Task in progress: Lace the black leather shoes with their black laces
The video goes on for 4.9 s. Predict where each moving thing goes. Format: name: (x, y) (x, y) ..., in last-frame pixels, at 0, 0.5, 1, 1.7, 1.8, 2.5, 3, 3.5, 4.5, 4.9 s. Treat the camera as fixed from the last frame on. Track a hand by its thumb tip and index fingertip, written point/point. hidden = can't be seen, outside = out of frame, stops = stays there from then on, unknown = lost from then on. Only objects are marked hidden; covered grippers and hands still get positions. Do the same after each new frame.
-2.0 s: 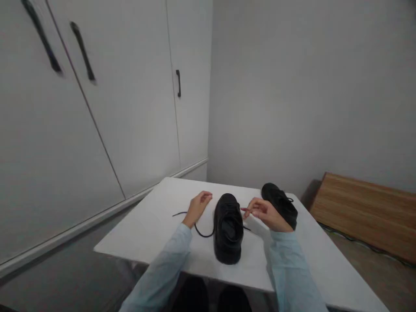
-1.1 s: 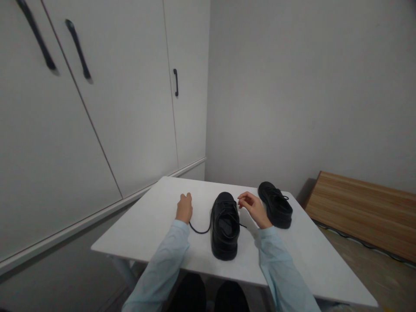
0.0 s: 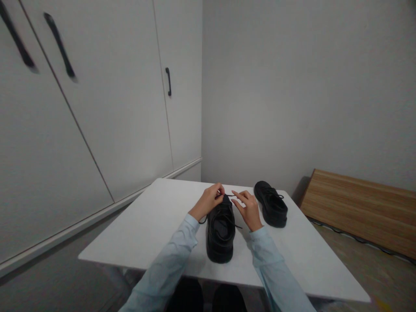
black shoelace: (220, 199) (227, 200) (231, 199) (231, 200) (231, 199) (229, 203) (228, 205) (221, 201) (210, 201) (214, 202)
left hand: (221, 197)/(224, 195) (226, 201)/(228, 201) (228, 207)/(227, 206) (228, 209)/(229, 208) (228, 209)/(229, 208) (229, 207)/(228, 208) (225, 200)/(225, 202) (213, 186)/(215, 191) (193, 178)/(196, 181) (206, 183)/(208, 181)
right hand: (233, 200)/(231, 192) (233, 199)/(230, 199) (234, 200)/(233, 199) (232, 202)/(235, 203) (231, 202)/(235, 204) (233, 204)/(235, 212) (231, 203)/(230, 204) (231, 204)/(230, 204) (230, 201)/(230, 203) (236, 198)/(236, 202)

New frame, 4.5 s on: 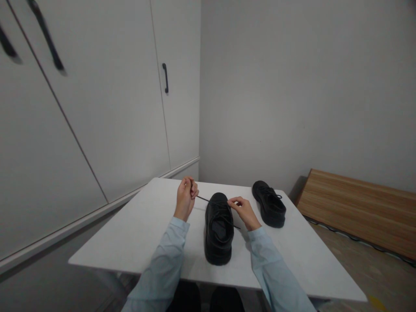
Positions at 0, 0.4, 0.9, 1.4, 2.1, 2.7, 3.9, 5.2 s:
black shoelace: (208, 201) (212, 203) (206, 199) (209, 205) (215, 209) (215, 210) (216, 209) (231, 204)
left hand: (190, 178)/(193, 181) (204, 183)/(206, 181) (197, 182)/(195, 183) (207, 201)/(206, 202) (212, 208)/(213, 209) (213, 210)/(214, 209) (214, 207)/(214, 204) (217, 218)/(218, 199)
right hand: (228, 202)/(228, 203) (235, 198)/(234, 202) (234, 200)/(234, 203) (227, 203)/(224, 208) (223, 207)/(218, 208) (221, 209)/(216, 211) (220, 208)/(217, 210) (255, 186)/(254, 191)

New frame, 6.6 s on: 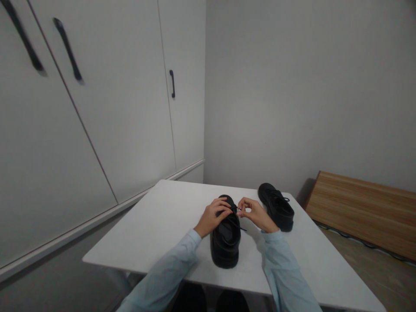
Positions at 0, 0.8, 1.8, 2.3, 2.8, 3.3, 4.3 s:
black shoelace: (235, 209) (231, 213) (226, 212) (224, 214) (226, 213) stops
left hand: (230, 212)/(233, 212) (232, 215)/(232, 214) (216, 198)/(215, 201) (218, 200)/(216, 204) (219, 199)/(218, 201) (225, 204)/(222, 206) (217, 204)/(215, 207)
right hand: (236, 213)/(240, 210) (231, 211)/(234, 210) (234, 219)/(232, 201) (234, 220)/(231, 202) (237, 202)/(235, 204) (231, 204)/(232, 205) (236, 206)/(237, 208)

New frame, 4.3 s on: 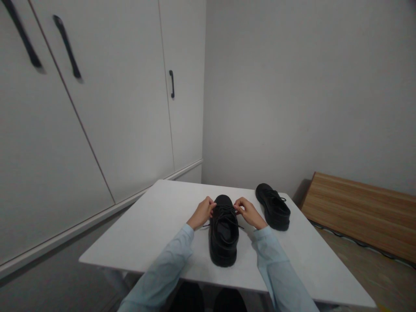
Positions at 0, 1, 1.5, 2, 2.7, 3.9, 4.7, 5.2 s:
left hand: (216, 204)/(214, 207) (219, 207)/(223, 207) (224, 208)/(224, 210) (220, 205)/(219, 208) (224, 206)/(223, 207) (218, 203)/(214, 207) (216, 206)/(213, 209) (218, 206)/(220, 207)

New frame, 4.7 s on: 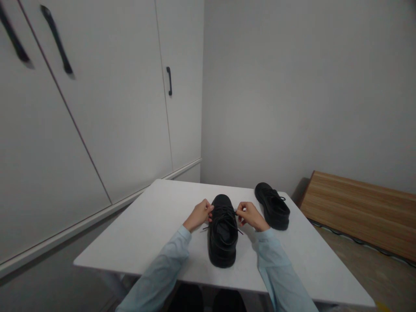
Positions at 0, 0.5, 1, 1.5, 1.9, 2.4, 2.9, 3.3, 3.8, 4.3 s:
left hand: (215, 206)/(211, 209) (216, 206)/(218, 207) (225, 211)/(226, 210) (222, 208)/(222, 212) (217, 204)/(216, 209) (221, 206)/(222, 210) (221, 207)/(218, 210) (216, 210)/(213, 212) (215, 214)/(212, 216) (213, 213)/(211, 215)
right hand: (235, 213)/(239, 214) (235, 209)/(233, 207) (229, 208)/(231, 210) (229, 208)/(232, 210) (234, 208)/(238, 212) (234, 206)/(235, 208) (231, 208)/(235, 210) (236, 212)/(239, 213) (236, 214)/(241, 215) (236, 211)/(239, 212)

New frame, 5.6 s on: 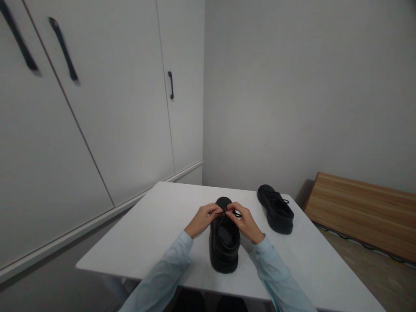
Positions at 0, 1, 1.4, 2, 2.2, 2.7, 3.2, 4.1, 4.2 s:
left hand: (222, 210)/(223, 216) (224, 218)/(224, 215) (227, 216)/(226, 212) (224, 210)/(221, 213) (217, 203)/(217, 208) (207, 196)/(207, 202) (201, 193)/(203, 201) (208, 196)/(206, 203) (216, 203)/(212, 207)
right hand: (227, 213)/(227, 213) (227, 214)/(227, 214) (229, 211)/(229, 211) (231, 210)/(231, 210) (235, 208)/(236, 208) (242, 202)/(243, 202) stops

